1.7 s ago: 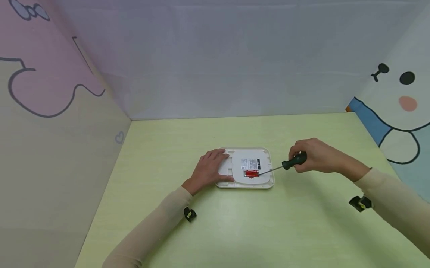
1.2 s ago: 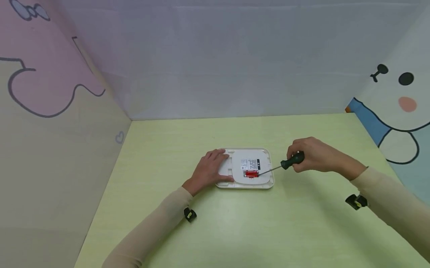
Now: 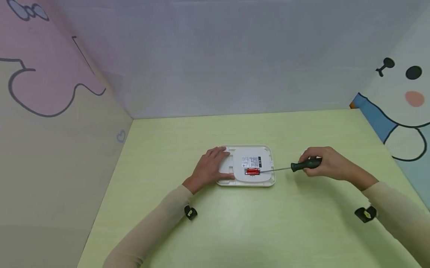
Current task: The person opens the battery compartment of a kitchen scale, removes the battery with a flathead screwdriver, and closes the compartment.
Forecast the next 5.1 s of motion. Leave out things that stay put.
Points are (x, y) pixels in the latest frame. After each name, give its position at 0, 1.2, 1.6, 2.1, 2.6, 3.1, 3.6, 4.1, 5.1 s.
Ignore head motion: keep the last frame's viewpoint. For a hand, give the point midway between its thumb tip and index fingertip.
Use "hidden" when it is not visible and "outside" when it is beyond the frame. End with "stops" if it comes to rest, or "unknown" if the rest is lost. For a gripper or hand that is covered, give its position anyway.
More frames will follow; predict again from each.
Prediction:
screwdriver with dark green handle: (291, 167) (291, 168) (291, 168) (292, 172) (294, 170) (298, 166) (313, 146) (325, 142) hidden
right hand: (301, 168) (301, 168) (300, 169) (302, 172) (305, 171) (308, 167) (323, 151) (332, 147) unknown

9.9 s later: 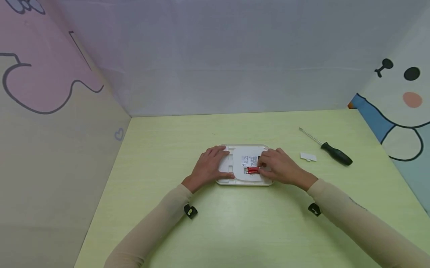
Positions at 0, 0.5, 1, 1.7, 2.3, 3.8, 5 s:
red battery: (254, 168) (265, 163) (286, 161) (311, 166) stops
right hand: (259, 169) (269, 166) (292, 164) (315, 171) (317, 171) (258, 170) (260, 169)

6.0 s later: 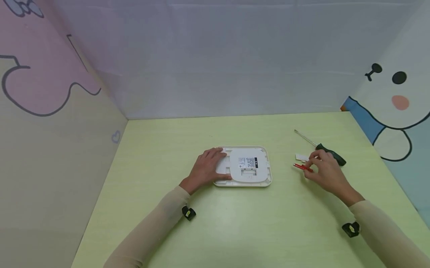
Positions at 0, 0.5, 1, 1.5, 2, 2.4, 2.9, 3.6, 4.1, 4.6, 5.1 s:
small white battery cover: (302, 157) (302, 157) (302, 157) (302, 157) (303, 158) (304, 158) (297, 155) (257, 166) (249, 171) stops
right hand: (305, 171) (311, 177) (312, 170) (305, 159) (306, 161) (306, 162) (300, 159) (263, 170) (254, 174) stops

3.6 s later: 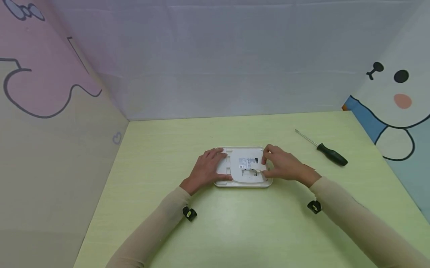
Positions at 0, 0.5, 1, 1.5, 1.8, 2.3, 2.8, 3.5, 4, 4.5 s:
small white battery cover: (258, 167) (250, 171) stops
right hand: (263, 170) (255, 175) (255, 175) (254, 175) (251, 171) (251, 163) (252, 161) (252, 162) (271, 158) (271, 165)

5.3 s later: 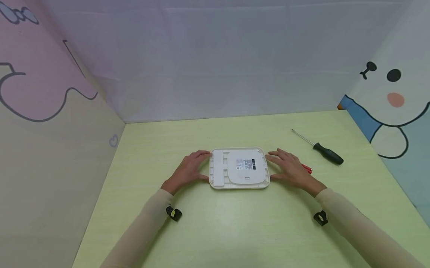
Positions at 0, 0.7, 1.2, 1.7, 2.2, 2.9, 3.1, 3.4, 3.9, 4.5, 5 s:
white and yellow kitchen scale: (239, 168) (240, 168) (241, 166) (241, 163) (241, 160) (241, 156) (240, 155) (240, 152) (240, 150) (240, 155) (241, 162)
small white battery cover: (247, 174) (248, 174) (249, 169) (250, 162) hidden hidden hidden hidden hidden hidden hidden
left hand: (209, 167) (209, 170) (209, 170) (208, 166) (207, 162) (208, 155) (208, 154) (209, 150) (209, 142) (211, 144) (213, 152)
right hand: (266, 167) (267, 168) (270, 167) (272, 163) (273, 158) (272, 151) (272, 152) (271, 150) (269, 144) (268, 146) (266, 152)

